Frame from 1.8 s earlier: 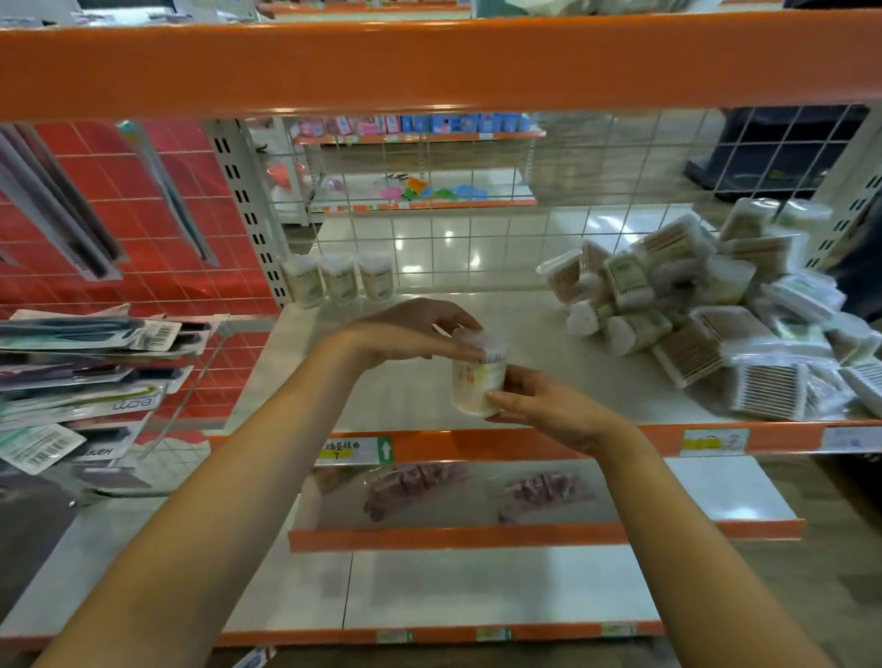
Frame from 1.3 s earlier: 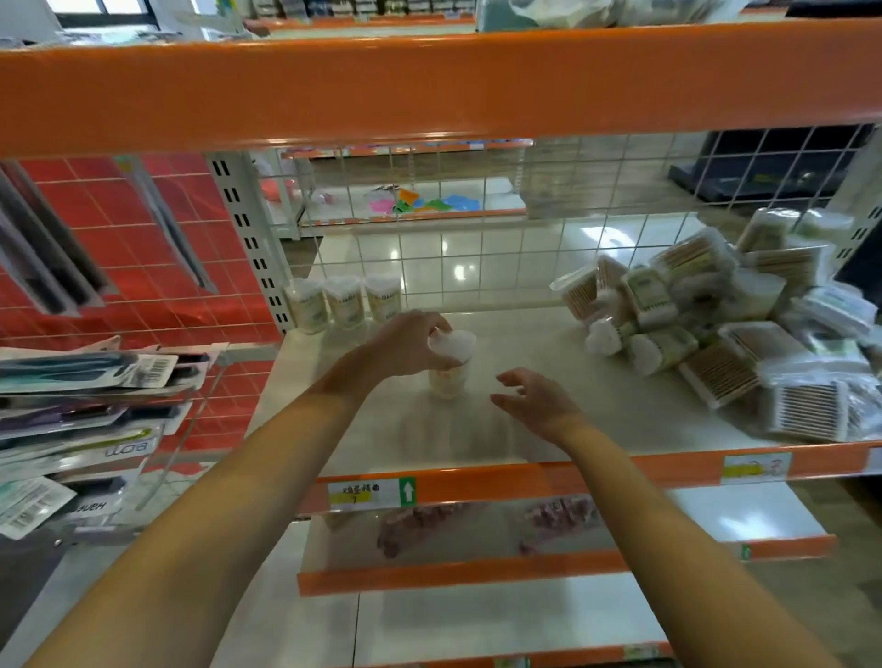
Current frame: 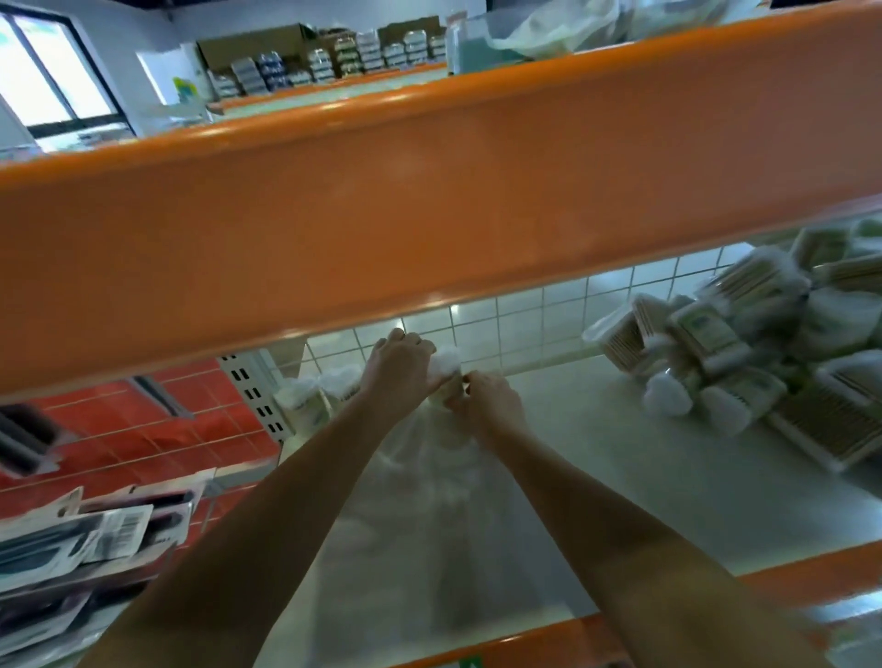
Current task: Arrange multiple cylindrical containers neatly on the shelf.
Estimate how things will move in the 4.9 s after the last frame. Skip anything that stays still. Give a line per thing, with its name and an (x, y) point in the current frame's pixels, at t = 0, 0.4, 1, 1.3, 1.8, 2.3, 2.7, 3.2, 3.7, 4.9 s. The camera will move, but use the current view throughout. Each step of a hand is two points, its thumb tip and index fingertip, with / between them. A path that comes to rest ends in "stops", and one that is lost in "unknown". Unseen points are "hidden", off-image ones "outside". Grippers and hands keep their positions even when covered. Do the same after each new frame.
clear cylindrical cotton swab container: (744, 399) (744, 399) (744, 399) (744, 399) (744, 399) (744, 399) (746, 395) (730, 408) (642, 459) (324, 495)
left hand: (452, 366)/(431, 343) (437, 364)/(430, 340) (457, 359)/(455, 326) (562, 354)/(560, 317) (754, 410)/(737, 379) (752, 419)/(707, 374) (760, 418)/(701, 372) (757, 397)/(729, 351) (674, 459)/(637, 406) (296, 554)/(285, 525)
right hand: (455, 395)/(468, 384) (455, 389)/(466, 381) (483, 409)/(500, 379) (567, 387)/(579, 356) (799, 395)/(791, 369) (835, 396)/(825, 380) (824, 396)/(806, 375) (737, 405)/(739, 381) (665, 506)/(639, 461) (320, 531)/(337, 516)

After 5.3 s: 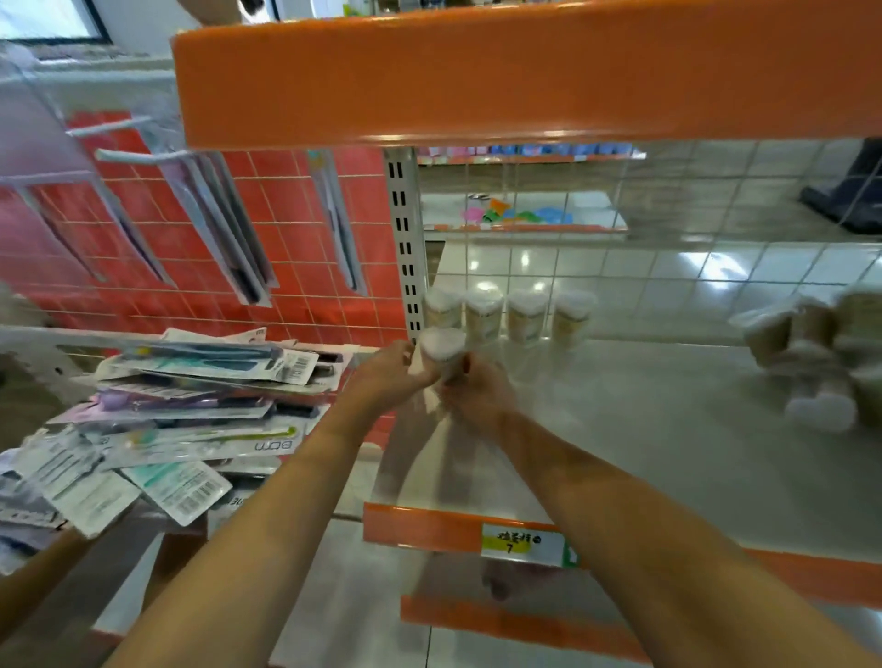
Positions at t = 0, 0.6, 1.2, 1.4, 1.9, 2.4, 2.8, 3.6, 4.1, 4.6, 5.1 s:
clear cylindrical cotton swab container: (442, 355) (441, 337) stops
clear cylindrical cotton swab container: (823, 406) (823, 406) (823, 406) (823, 406) (823, 406) (823, 406) (823, 406) (823, 406) (827, 390) (825, 381) (795, 417)
left hand: (445, 371)/(419, 351) (451, 339)/(426, 331) (451, 335)/(428, 337) (452, 338)/(430, 341) (424, 369)/(416, 357) (581, 366)/(557, 360) (731, 357)/(710, 331) (843, 420)/(785, 379) (831, 400)/(796, 372) (852, 368)/(788, 342) (822, 407)/(759, 366)
right hand: (434, 380)/(436, 373) (454, 359)/(446, 369) (444, 358)/(456, 342) (451, 358)/(446, 359) (471, 358)/(473, 359) (605, 386)/(597, 367) (780, 373)/(768, 357) outside outside/(875, 418) (860, 413)/(851, 378) (760, 460)/(756, 415)

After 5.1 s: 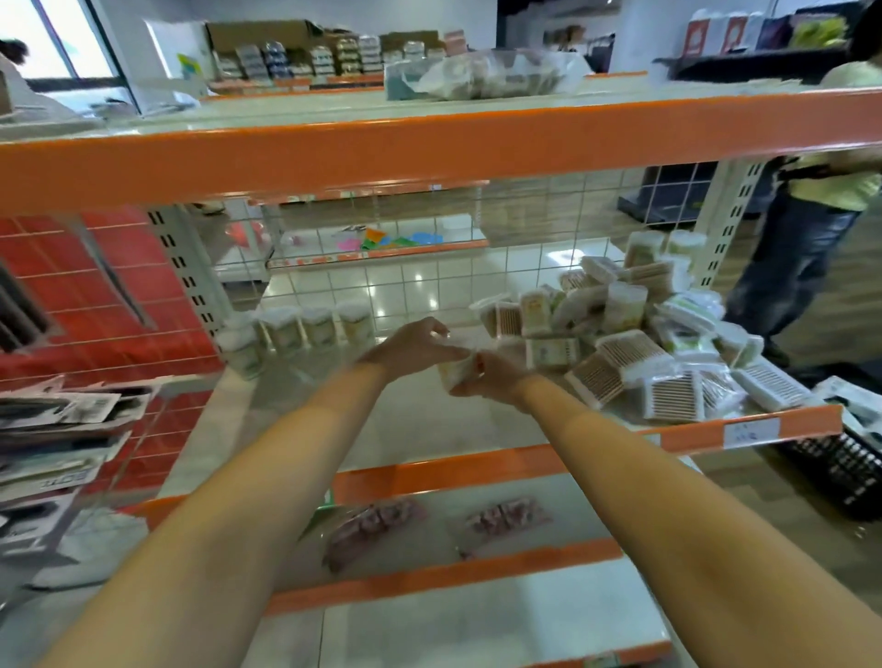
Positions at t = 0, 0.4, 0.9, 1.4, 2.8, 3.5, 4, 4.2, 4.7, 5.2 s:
clear cylindrical cotton swab container: (459, 361) (397, 371) (322, 394) (294, 380) (277, 344) stops
left hand: (469, 350)/(449, 332) (407, 376)/(383, 344) (301, 429)/(294, 398) (263, 417)/(261, 401) (247, 389)/(248, 379) (270, 385)/(271, 379) (381, 372)/(382, 354) (429, 374)/(429, 352) (499, 345)/(493, 334) (509, 331)/(503, 337)
right hand: (446, 395)/(458, 367) (391, 408)/(404, 383) (315, 423)/(332, 398) (283, 406)/(312, 377) (273, 360)/(296, 347) (293, 375)/(292, 373) (401, 381)/(405, 366) (449, 381)/(452, 367) (523, 369)/(520, 356) (520, 374)/(514, 365)

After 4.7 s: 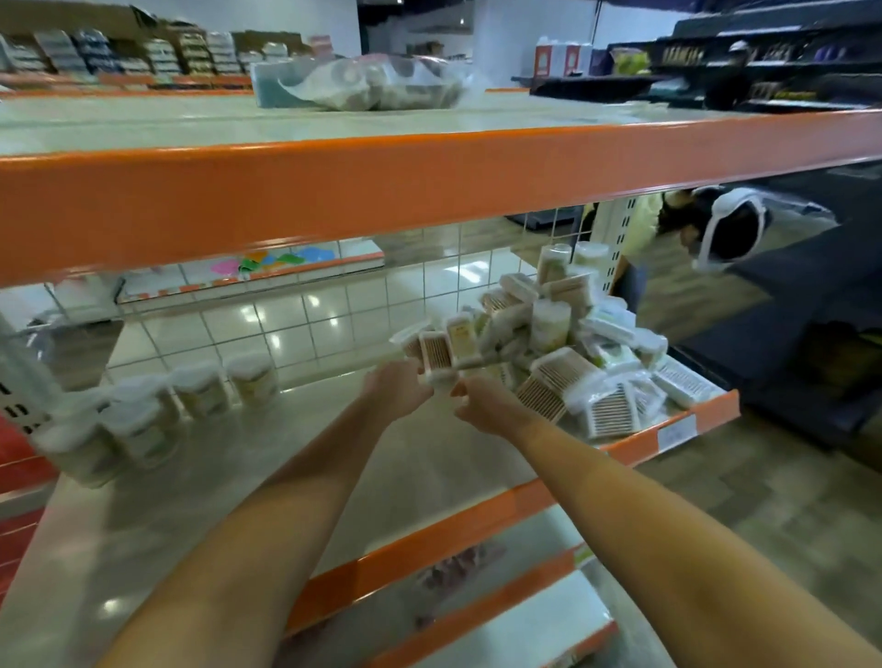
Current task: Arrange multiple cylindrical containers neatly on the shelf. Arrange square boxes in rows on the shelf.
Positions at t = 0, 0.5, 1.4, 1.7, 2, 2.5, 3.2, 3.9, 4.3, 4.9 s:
square cotton swab box: (436, 353) (436, 349) (380, 402) (361, 445) (358, 432) (357, 415) (338, 374) (340, 365) (346, 365) (347, 372)
left hand: (431, 384)/(421, 370) (437, 363)/(430, 370) (368, 393)/(364, 399) (358, 420)/(344, 415) (347, 427)/(332, 403) (338, 414)/(331, 399) (319, 372)/(315, 358) (332, 354)/(317, 346) (335, 356)/(319, 346) (332, 364)/(321, 354)
right hand: (461, 407)/(454, 391) (458, 412)/(449, 402) (406, 384)/(406, 366) (374, 430)/(363, 412) (377, 433)/(371, 424) (375, 421)/(381, 413) (363, 383)/(363, 378) (350, 391)/(361, 370) (346, 402)/(365, 370) (366, 405)/(386, 372)

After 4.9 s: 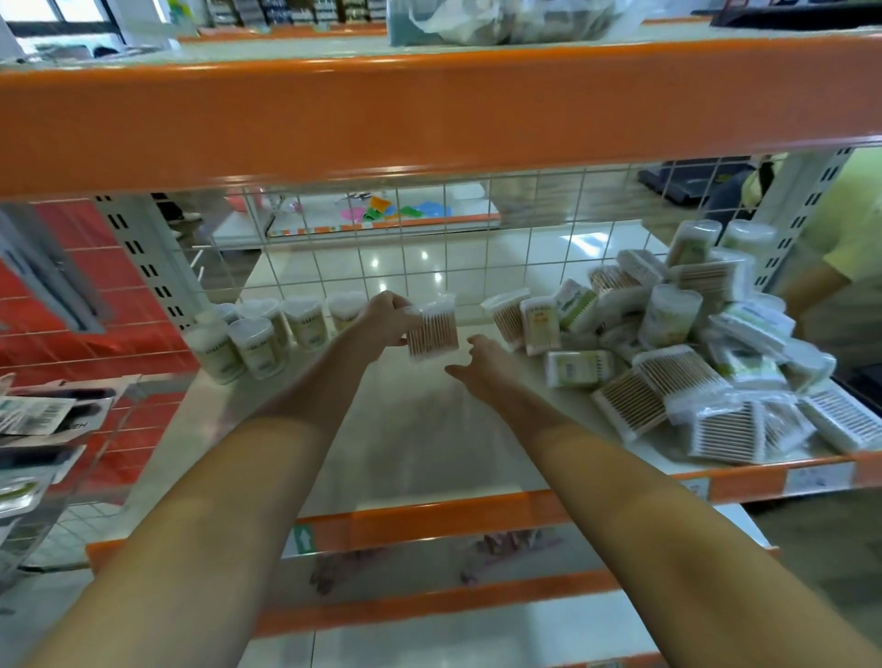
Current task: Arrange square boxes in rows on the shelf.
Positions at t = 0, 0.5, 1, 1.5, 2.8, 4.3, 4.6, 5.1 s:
left hand: (420, 319)/(411, 307) (417, 323)/(410, 310) (410, 318)/(395, 302) (409, 309)/(395, 297) (418, 326)/(383, 310) (508, 328)/(495, 324) (505, 321)/(498, 323) (516, 327)/(508, 319)
right hand: (446, 365)/(472, 336) (451, 354)/(463, 334) (450, 335)/(447, 341) (449, 325)/(450, 329) (446, 326)/(456, 328) (562, 319)/(563, 320) (564, 311)/(568, 299) (569, 313)/(576, 283)

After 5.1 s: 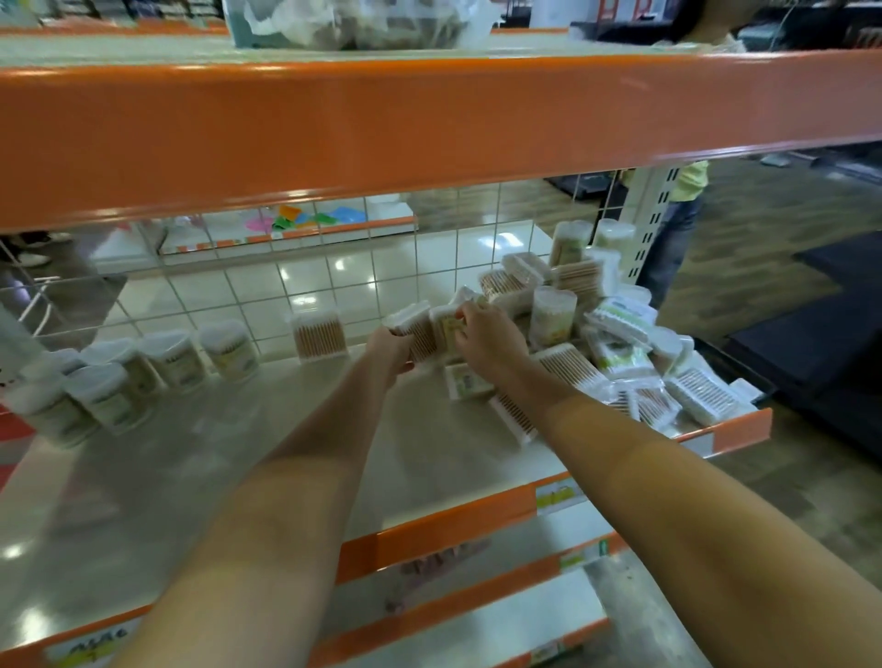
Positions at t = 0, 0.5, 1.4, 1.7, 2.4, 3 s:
square cotton swab box: (413, 333) (393, 351) (297, 392) (310, 401) (328, 406) (327, 372)
cotton swab box with yellow label: (449, 331) (437, 340) (423, 347) stops
left hand: (412, 340)/(406, 332) (379, 356)/(378, 350) (309, 405)/(299, 399) (309, 410)/(317, 413) (308, 416)/(304, 392) (311, 369)/(301, 352)
right hand: (459, 322)/(464, 291) (434, 345)/(435, 342) (314, 435)/(311, 416) (319, 425)/(320, 419) (351, 430)/(344, 425) (347, 383)/(358, 374)

